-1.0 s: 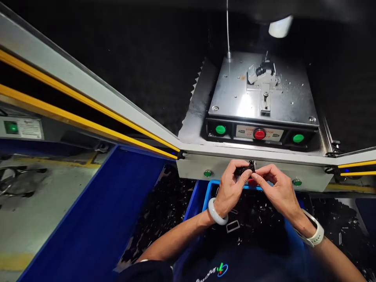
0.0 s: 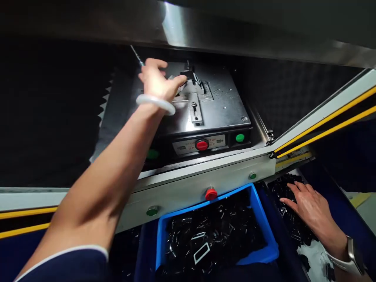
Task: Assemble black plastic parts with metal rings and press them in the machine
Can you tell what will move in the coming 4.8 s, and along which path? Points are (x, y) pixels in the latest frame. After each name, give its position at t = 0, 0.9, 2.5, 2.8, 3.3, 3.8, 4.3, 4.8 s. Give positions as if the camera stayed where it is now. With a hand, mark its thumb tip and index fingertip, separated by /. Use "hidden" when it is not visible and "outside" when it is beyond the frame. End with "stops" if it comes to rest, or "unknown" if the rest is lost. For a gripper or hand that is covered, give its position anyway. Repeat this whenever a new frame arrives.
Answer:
black plastic buckle with metal ring: hidden hidden hidden (163, 81) (177, 69) hidden hidden hidden
black plastic buckle with metal ring: hidden hidden (201, 222) (188, 198) (149, 75) (171, 80) stops
right hand: (277, 194)/(281, 183) (246, 194)/(245, 191) (210, 216)/(214, 211) (203, 193)/(206, 189) (170, 74)/(187, 65) unknown

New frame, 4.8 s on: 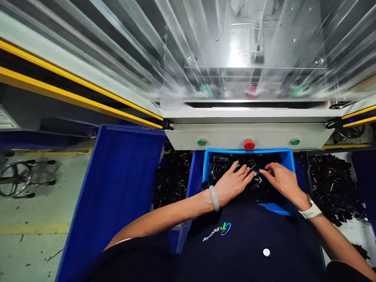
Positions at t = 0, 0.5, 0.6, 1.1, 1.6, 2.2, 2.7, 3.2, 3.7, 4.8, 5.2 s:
black plastic buckle with metal ring: hidden hidden (244, 167) (249, 163) (247, 145) outside outside stops
black plastic buckle with metal ring: hidden hidden hidden hidden hidden hidden hidden hidden hidden (252, 158) (245, 127)
left hand: (244, 181)/(255, 174) (241, 180)/(248, 173) (248, 173)/(244, 166) (250, 152)/(246, 158) (252, 145)/(250, 142) outside (212, 70)/(215, 68) (202, 140)/(203, 130) (266, 183)/(261, 183) (246, 158)/(248, 153) (249, 128)/(247, 126)
right hand: (262, 169)/(266, 171) (265, 172)/(270, 175) (267, 170)/(270, 174) (260, 166)/(257, 164) (259, 141)/(255, 141) (269, 10)/outside (313, 154)/(313, 147) (296, 139)/(302, 139) (261, 163)/(263, 163) (261, 159)/(261, 158) (257, 118)/(253, 121)

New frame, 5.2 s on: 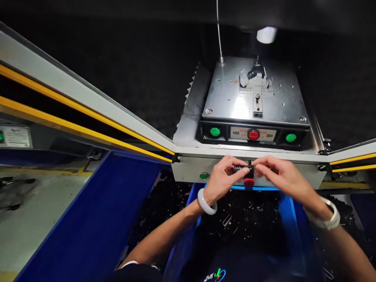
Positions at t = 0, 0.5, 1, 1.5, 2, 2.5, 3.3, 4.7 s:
black plastic buckle with metal ring: (256, 72) (270, 81) hidden hidden hidden hidden hidden hidden
black plastic buckle with metal ring: (247, 170) (239, 73) (257, 70) hidden hidden hidden hidden hidden
black plastic buckle with metal ring: hidden hidden hidden hidden hidden (247, 203) (254, 196) (256, 70)
left hand: (250, 169)/(248, 166) (239, 66)/(236, 72) (232, 109)/(232, 106) (203, 173)/(203, 162) (243, 224)/(251, 223) (239, 201)/(243, 198) (248, 192)/(253, 191) (240, 88)/(238, 80)
right hand: (257, 161)/(254, 162) (257, 87)/(266, 77) unknown

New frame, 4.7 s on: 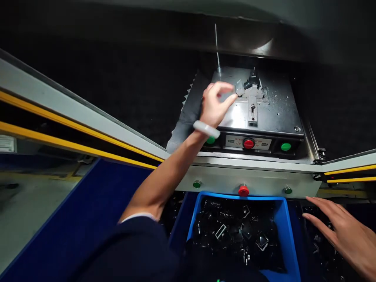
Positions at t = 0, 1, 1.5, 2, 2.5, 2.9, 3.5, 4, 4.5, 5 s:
black plastic buckle with metal ring: hidden hidden (228, 218) (238, 218) (237, 197) (230, 111) (250, 83) (249, 86) stops
left hand: (236, 99)/(234, 92) (216, 216)/(217, 209) (220, 228)/(226, 212) (229, 224)/(236, 212) (231, 204)/(239, 196) (226, 116)/(227, 108) (242, 98)/(244, 90) (200, 184)/(199, 175) (232, 210)/(237, 205) (232, 214)/(232, 216)
right hand: (306, 217)/(306, 197) (265, 212)/(265, 209) (252, 229)/(253, 232) (246, 221)/(249, 224) (248, 198)/(247, 202) (246, 80)/(260, 72) unknown

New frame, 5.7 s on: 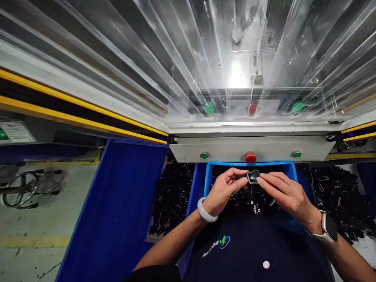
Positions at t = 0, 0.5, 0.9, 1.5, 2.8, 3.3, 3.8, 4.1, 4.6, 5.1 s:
black plastic buckle with metal ring: (249, 20) (249, 20) (255, 8) hidden hidden hidden hidden hidden hidden hidden
black plastic buckle with metal ring: (253, 177) (253, 166) (221, 52) outside hidden hidden hidden (249, 4) (277, 10) hidden
black plastic buckle with metal ring: hidden hidden hidden hidden hidden (252, 179) (253, 180) (246, 156) (233, 18) (253, 9)
left hand: (251, 183)/(249, 172) (252, 176)/(255, 167) (222, 72)/(222, 65) (248, 23)/(246, 12) (238, 187)/(244, 185) (244, 185)/(243, 177) (250, 185)/(257, 175) (243, 160)/(245, 154) (231, 20)/(227, 20) (241, 36)/(243, 28)
right hand: (269, 190)/(256, 180) (275, 172)/(258, 168) outside unknown

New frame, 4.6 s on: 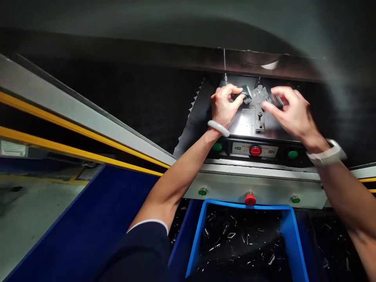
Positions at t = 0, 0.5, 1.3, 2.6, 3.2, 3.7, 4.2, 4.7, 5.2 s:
black plastic buckle with metal ring: (245, 94) (259, 93) (259, 93) (259, 93) (259, 93) (264, 86) hidden hidden hidden
black plastic buckle with metal ring: hidden hidden hidden (251, 226) (253, 213) (244, 111) (259, 89) (257, 94) hidden
left hand: (244, 96)/(241, 94) (251, 108)/(253, 104) (214, 205)/(216, 197) (247, 229)/(251, 220) (255, 230)/(257, 220) (244, 109)/(239, 108) (260, 92)/(253, 92) (207, 192)/(208, 182) (226, 225)/(229, 218)
right hand: (262, 107)/(269, 96) (329, 240)/(327, 219) (291, 210)/(290, 207) (267, 234)/(260, 229) (260, 211)/(258, 209) (253, 86)/(263, 82) (333, 244)/(328, 218) (296, 199)/(297, 197) (274, 225)/(265, 220)

